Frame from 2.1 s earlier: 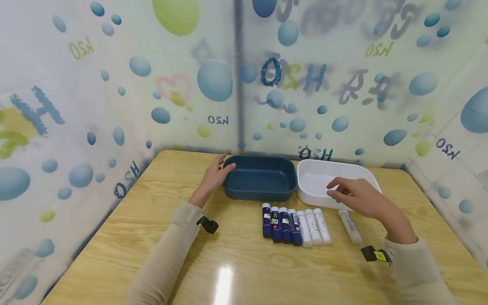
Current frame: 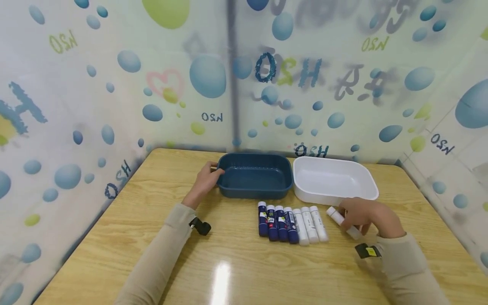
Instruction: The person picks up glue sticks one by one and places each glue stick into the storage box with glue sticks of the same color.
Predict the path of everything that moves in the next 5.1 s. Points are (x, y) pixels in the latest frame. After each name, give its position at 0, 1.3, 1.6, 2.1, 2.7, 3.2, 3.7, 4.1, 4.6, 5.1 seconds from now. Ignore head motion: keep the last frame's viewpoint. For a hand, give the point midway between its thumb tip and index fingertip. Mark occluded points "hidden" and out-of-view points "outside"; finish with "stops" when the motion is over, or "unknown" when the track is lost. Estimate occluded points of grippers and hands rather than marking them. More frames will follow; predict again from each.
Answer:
white glue stick: (343, 223) (345, 191) (348, 180) (354, 163) (356, 148) (353, 157) (355, 177) (355, 182) (352, 185) (352, 187)
right hand: (337, 223) (339, 193) (342, 182) (348, 165) (353, 138) (345, 153) (347, 173) (347, 176) (343, 181) (345, 184)

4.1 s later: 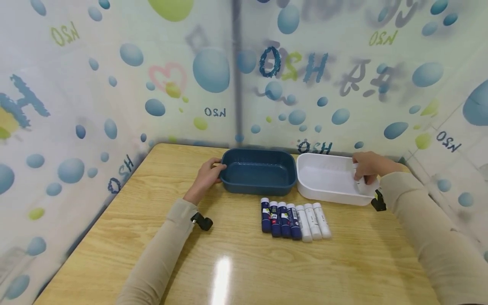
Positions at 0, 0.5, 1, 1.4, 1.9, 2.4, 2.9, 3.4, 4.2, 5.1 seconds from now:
right hand: (351, 173) (347, 179) (349, 182) (354, 183) (351, 175) (339, 168) (323, 178) (307, 193) (299, 205) (313, 216)

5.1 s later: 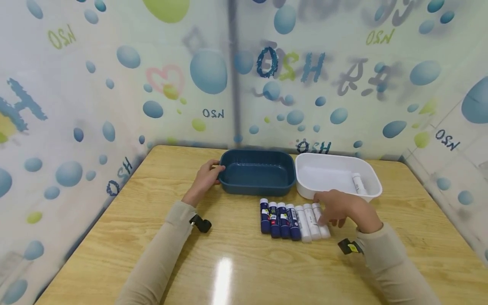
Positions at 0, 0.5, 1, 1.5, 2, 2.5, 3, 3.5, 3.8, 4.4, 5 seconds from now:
white glue stick: (321, 220) (326, 222) (330, 222) (331, 223) (332, 222) (331, 219) (333, 213) (341, 198) (344, 188) (345, 178) (347, 173)
right hand: (312, 216) (316, 218) (317, 219) (318, 221) (318, 218) (318, 216) (320, 210) (329, 194) (332, 184) (336, 171) (338, 166)

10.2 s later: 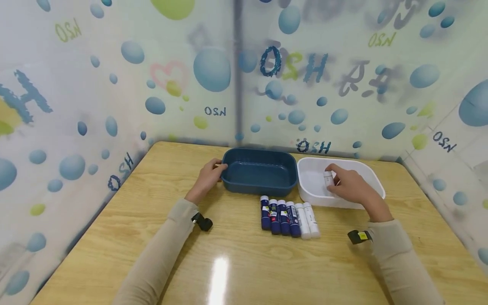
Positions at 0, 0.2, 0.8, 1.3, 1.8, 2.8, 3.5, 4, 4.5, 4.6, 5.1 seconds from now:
white glue stick: (330, 181) (335, 181) (347, 182) (353, 184) (352, 186) stops
right hand: (322, 181) (327, 180) (341, 180) (347, 180) (348, 182) (345, 181) (318, 196) (306, 215) stops

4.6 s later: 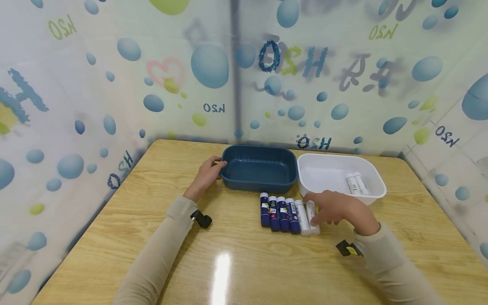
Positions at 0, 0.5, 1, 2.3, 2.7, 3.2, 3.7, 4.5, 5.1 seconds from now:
white glue stick: (313, 217) (314, 217) (317, 220) (334, 199) (358, 178) (359, 168) (355, 172) (348, 176) (346, 181)
right hand: (303, 215) (304, 215) (306, 219) (323, 197) (347, 173) (352, 161) (348, 165) (342, 171) (339, 178)

